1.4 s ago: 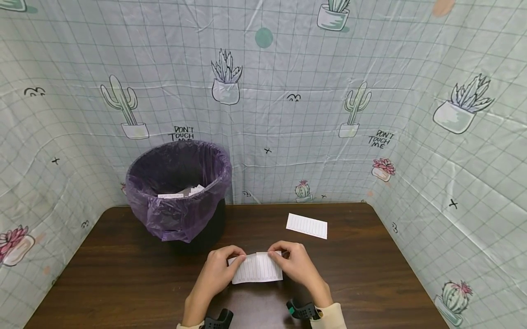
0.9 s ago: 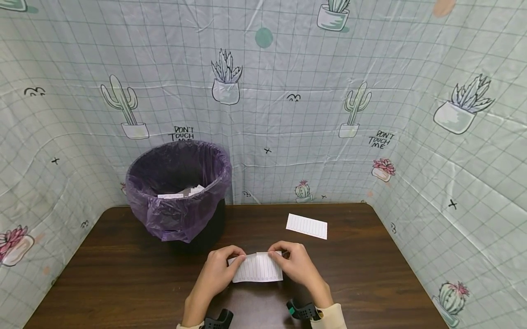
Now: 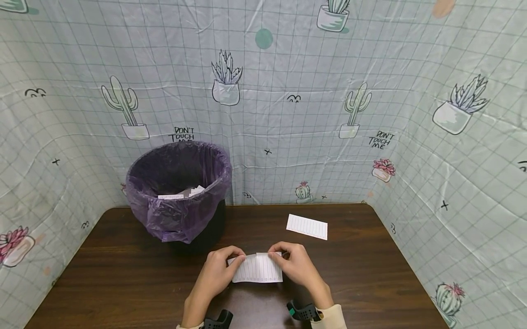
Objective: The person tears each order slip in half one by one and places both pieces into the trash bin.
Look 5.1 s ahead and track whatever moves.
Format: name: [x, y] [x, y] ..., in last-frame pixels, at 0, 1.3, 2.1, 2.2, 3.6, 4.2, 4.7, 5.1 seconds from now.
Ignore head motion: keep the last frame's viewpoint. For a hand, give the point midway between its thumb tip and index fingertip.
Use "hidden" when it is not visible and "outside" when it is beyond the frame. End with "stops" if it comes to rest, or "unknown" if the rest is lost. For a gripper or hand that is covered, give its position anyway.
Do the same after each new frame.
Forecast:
white lined order slip: [257, 268] [260, 261] [265, 258] [264, 259] [285, 256] [287, 254] [284, 251] [275, 245]
torn half of white order slip: hidden hidden hidden hidden [231, 261] [232, 261] [235, 260] [236, 251]
left hand: [248, 256] [243, 253] [237, 250] [237, 250] [227, 248] [228, 248] [230, 247] [232, 241]
right hand: [271, 253] [277, 249] [281, 249] [281, 249] [292, 244] [294, 242] [290, 239] [281, 232]

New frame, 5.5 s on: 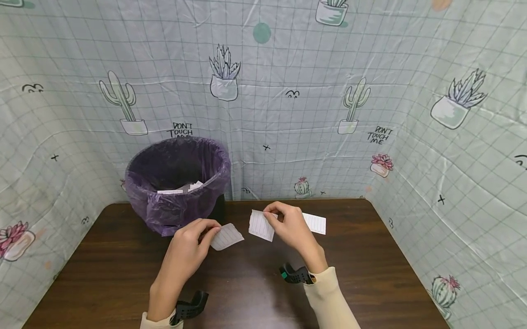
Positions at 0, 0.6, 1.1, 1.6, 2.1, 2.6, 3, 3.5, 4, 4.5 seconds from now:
white lined order slip: [261, 226] [238, 196] [228, 179] [224, 164] [217, 158] [209, 161] [207, 163] [204, 162] [200, 159] hidden
torn half of white order slip: [226, 237] [206, 210] [191, 188] [178, 171] [169, 162] [160, 170] [158, 168] hidden hidden hidden
left hand: [222, 228] [200, 202] [185, 180] [168, 163] [158, 155] [151, 158] [149, 158] [150, 162] [152, 172] [157, 180]
right hand: [266, 213] [243, 184] [234, 165] [231, 152] [227, 146] [219, 148] [216, 151] [212, 149] [207, 146] [204, 149]

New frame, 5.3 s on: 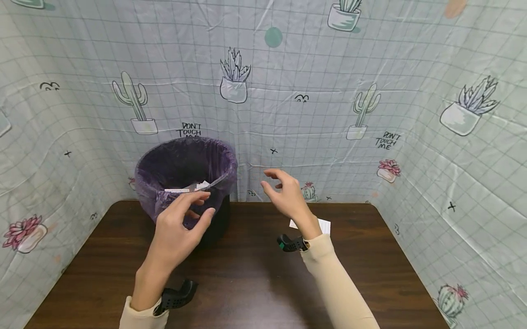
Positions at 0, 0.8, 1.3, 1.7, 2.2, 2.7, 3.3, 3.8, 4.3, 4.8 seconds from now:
white lined order slip: [321, 227] [321, 227] [304, 224] [305, 225] [301, 225] [295, 232] [280, 242] [266, 252] [269, 255] [259, 256]
left hand: [214, 203] [256, 236] [262, 240] [266, 243] [266, 245] [265, 244] [267, 243] [265, 243] [260, 244] [257, 243]
right hand: [265, 178] [308, 215] [315, 218] [315, 220] [315, 223] [308, 223] [289, 232] [272, 240] [266, 244] [262, 246]

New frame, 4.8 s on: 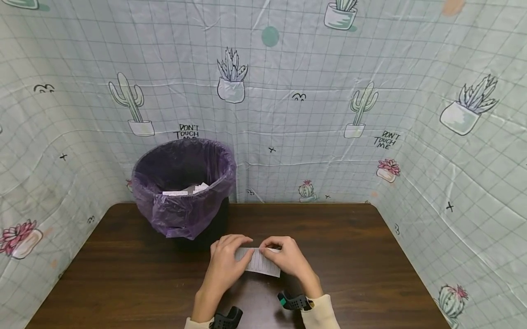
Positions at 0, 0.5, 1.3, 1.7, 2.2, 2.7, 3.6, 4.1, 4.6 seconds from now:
left hand: [256, 245] [257, 250] [253, 250] [252, 247] [250, 245] [249, 245] [248, 245] [245, 245] [242, 243]
right hand: [261, 248] [259, 250] [257, 251] [260, 246] [266, 243] [266, 242] [269, 241] stops

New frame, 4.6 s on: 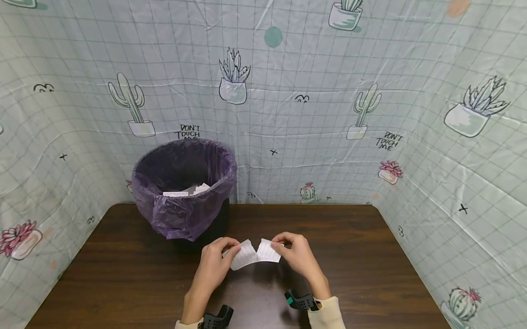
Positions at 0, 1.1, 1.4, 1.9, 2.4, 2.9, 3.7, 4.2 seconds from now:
white lined order slip: [258, 255] [260, 249] [262, 248] [277, 253] [278, 252] [279, 249] [270, 248] [264, 239]
torn half of white order slip: hidden hidden hidden [238, 252] [237, 249] [240, 251] [237, 242] [231, 224]
left hand: [243, 246] [239, 241] [237, 241] [234, 240] [234, 241] [238, 243] [234, 235] [228, 219]
right hand: [274, 243] [276, 244] [277, 244] [283, 240] [284, 238] [285, 237] [278, 236] [270, 227]

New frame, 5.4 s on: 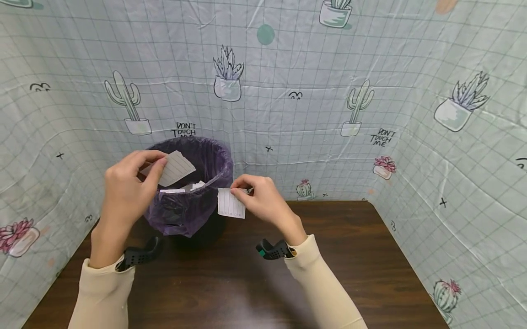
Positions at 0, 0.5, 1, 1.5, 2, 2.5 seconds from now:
white lined order slip: [231, 203] [226, 194] [221, 172] [216, 163] [213, 158] [209, 157]
right hand: [234, 191] [227, 181] [224, 158] [221, 150] [219, 146] [214, 146]

